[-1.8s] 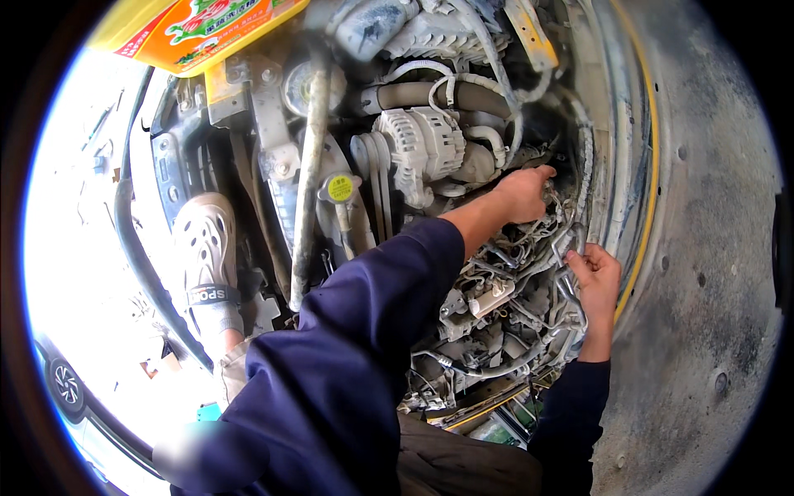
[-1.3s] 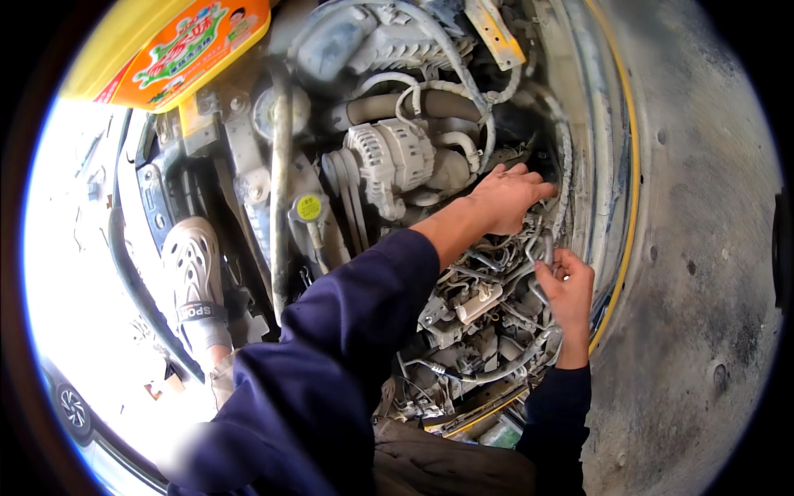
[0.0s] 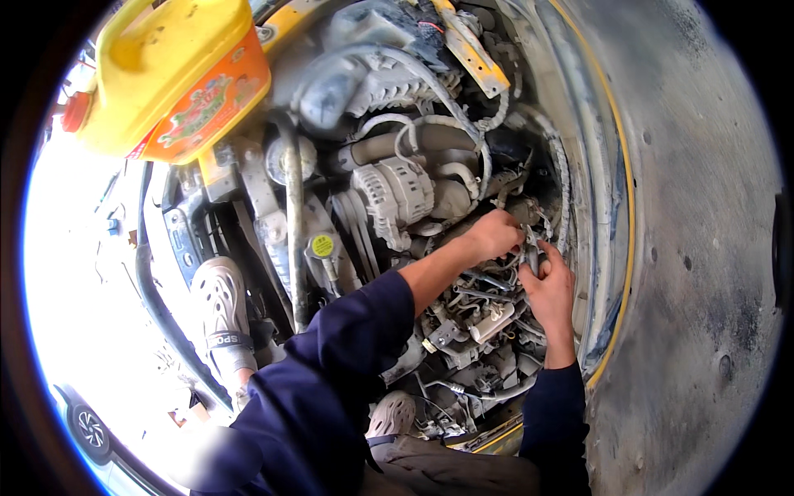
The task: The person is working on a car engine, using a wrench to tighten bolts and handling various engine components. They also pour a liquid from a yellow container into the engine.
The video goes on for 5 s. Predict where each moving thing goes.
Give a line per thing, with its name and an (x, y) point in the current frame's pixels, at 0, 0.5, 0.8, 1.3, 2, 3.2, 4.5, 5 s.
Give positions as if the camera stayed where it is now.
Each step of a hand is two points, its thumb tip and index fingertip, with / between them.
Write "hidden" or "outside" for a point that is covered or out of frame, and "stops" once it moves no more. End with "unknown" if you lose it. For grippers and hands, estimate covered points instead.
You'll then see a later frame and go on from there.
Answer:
bent metal A/C pipe assembly: (531, 263) (527, 283) (521, 285) (523, 285) (513, 294) (532, 301) (539, 270) (530, 260)
left hand: (521, 238)/(518, 246) (522, 233)/(518, 245) (513, 233)/(509, 247) (512, 219)/(508, 233) (524, 212)/(510, 210) (493, 207)/(485, 216) (532, 199)/(523, 192) (506, 189)/(508, 174)
right hand: (527, 266)/(541, 243) (542, 227)/(544, 236) (522, 230)/(522, 235) (532, 230)/(528, 231) (510, 241)/(511, 238) (473, 276)/(471, 277) (595, 320)/(558, 313) (580, 317)/(558, 302)

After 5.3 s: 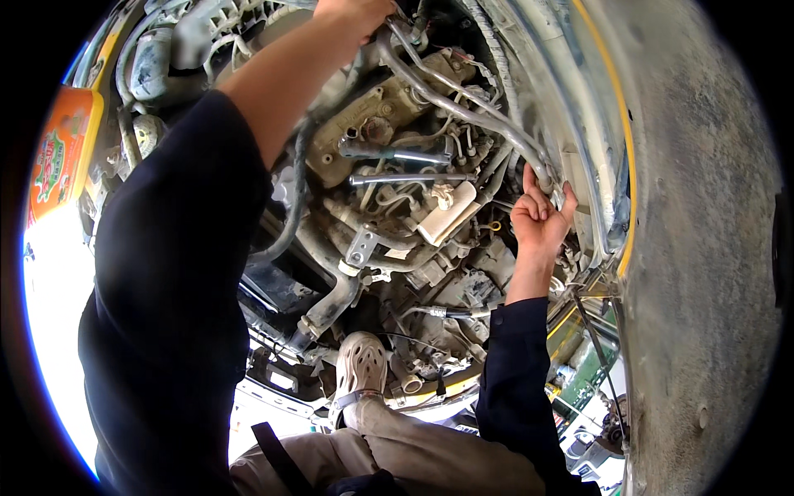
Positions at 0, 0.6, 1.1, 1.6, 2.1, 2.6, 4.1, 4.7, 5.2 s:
bent metal A/C pipe assembly: (457, 105) (448, 111) (452, 114) (459, 104) (445, 106) (449, 114) (428, 117) stops
left hand: (363, 29)/(371, 11) (378, 48)/(373, 41) (375, 57)/(369, 35) (388, 45)/(374, 35) (359, 38)/(373, 20) (373, 19)/(373, 28) (308, 98)/(297, 111) (346, 269)/(389, 220) (323, 268)/(389, 210)
right hand: (568, 182)/(541, 162) (559, 185)/(526, 172) (559, 190)/(531, 171) (554, 198)/(538, 176) (547, 204)/(526, 174) (547, 206)/(524, 180) (540, 202)/(518, 182) stops

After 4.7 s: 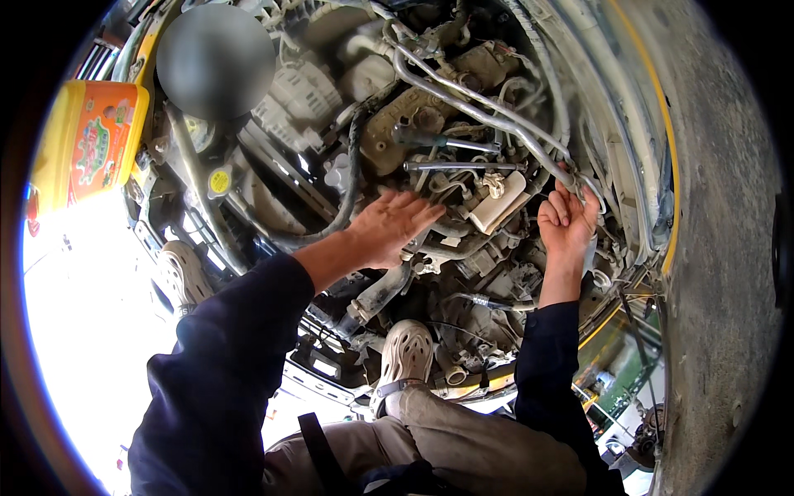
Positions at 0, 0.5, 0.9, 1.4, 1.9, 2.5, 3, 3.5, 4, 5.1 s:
metal expansion valve block with cream cap: (417, 241) (410, 220) (393, 250) (382, 257) (388, 265) (425, 191) (426, 175) (427, 169) (437, 170) (444, 183)
left hand: (396, 255)/(440, 207) (379, 242)/(441, 193) (336, 273)/(451, 218) (314, 278)/(449, 230) (317, 288)/(458, 237) (435, 178)/(433, 190) (440, 155)/(429, 180) (441, 150)/(426, 177) (451, 164)/(426, 165) (460, 223)/(428, 151)

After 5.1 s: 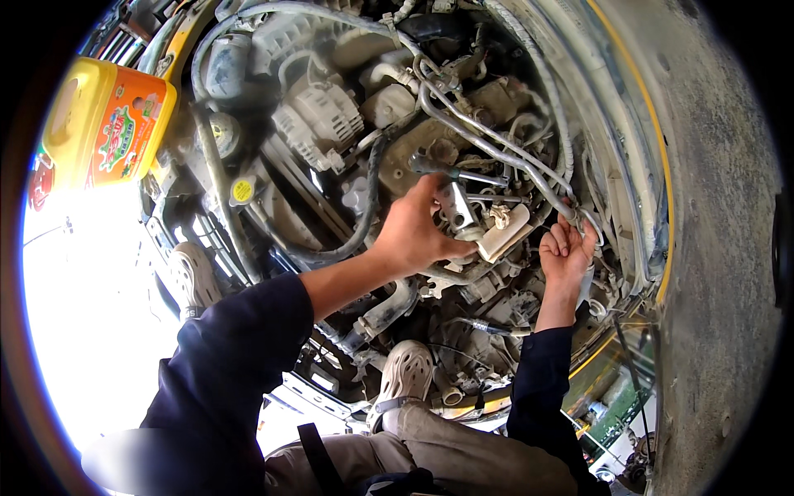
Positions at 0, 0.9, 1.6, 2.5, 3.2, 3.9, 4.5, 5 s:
bent metal A/C pipe assembly: (494, 145) (488, 138) (509, 140) (490, 141) (518, 144) (515, 149) stops
metal expansion valve block with cream cap: (458, 212) (453, 225) (426, 262) hidden (435, 256) (434, 258) (430, 262) (429, 265)
left hand: (470, 250)/(444, 182) (464, 262)/(455, 186) (413, 323)/(421, 245) (432, 331)/(443, 260) (433, 301)/(431, 208) (435, 294)/(427, 230) (428, 302)/(427, 240) (427, 312)/(425, 252)
right hand: (588, 219)/(567, 200) (587, 220)/(563, 203) (589, 219)/(576, 204) (581, 220)/(567, 211) (604, 233)/(578, 221) (595, 222)/(583, 210) (590, 220)/(586, 208) (586, 219)/(576, 211)

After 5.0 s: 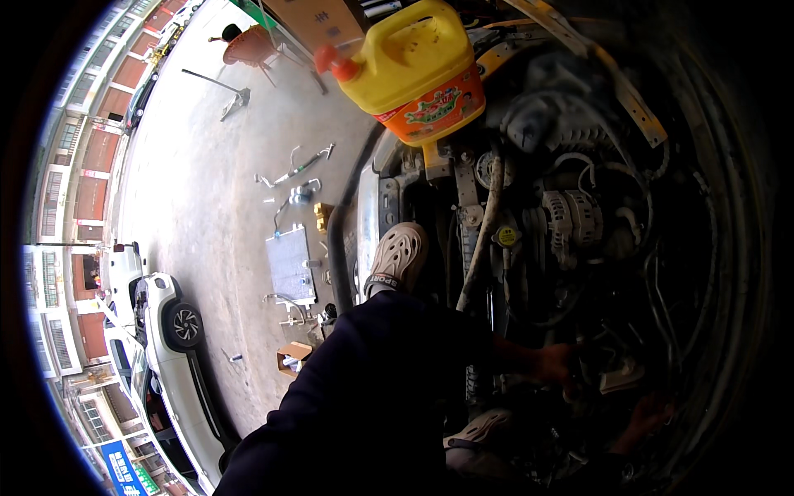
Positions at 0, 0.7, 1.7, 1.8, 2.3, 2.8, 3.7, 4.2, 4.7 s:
metal expansion valve block with cream cap: (587, 372) (584, 374) (588, 362) (592, 366) (587, 371) (581, 351) (578, 357) stops
left hand: (571, 400)/(584, 361) (567, 399)/(603, 347) (577, 386)/(603, 335) (576, 391)/(612, 338) (569, 393)/(610, 345) (564, 373)/(601, 334) (558, 368)/(602, 346) stops

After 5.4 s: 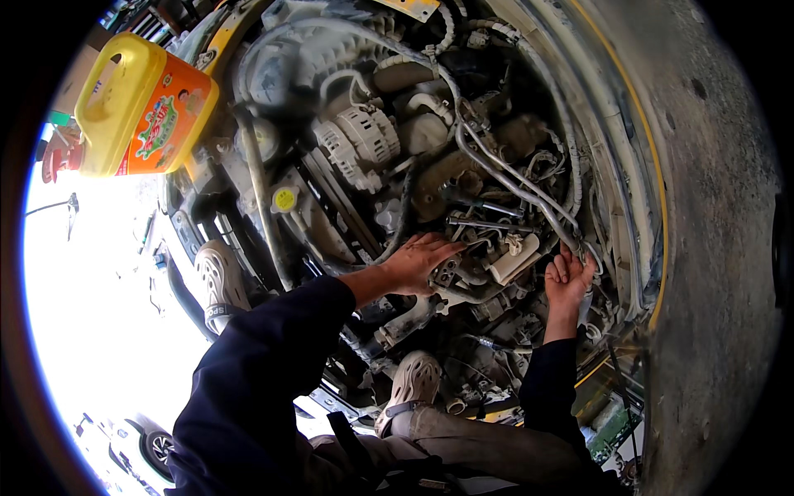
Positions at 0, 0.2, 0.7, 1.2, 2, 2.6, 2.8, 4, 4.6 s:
bent metal A/C pipe assembly: (516, 184) (517, 182) (515, 182) (516, 183) (512, 190) (509, 202) (507, 203) (513, 195) (507, 190)
left hand: (430, 292)/(466, 244) (428, 292)/(464, 244) (432, 288)/(457, 242) (427, 294)/(463, 254) (436, 120)/(434, 123) (451, 127)/(464, 145) (453, 127)/(465, 140) (452, 118)/(471, 131) (461, 119)/(475, 140)
right hand: (590, 252)/(574, 240) (590, 252)/(574, 240) (590, 253)/(574, 240) (591, 252)/(575, 239) (589, 259)/(573, 246) (590, 267)/(571, 251) (588, 268)/(570, 251) (590, 261)/(567, 249) (508, 175)/(517, 163)

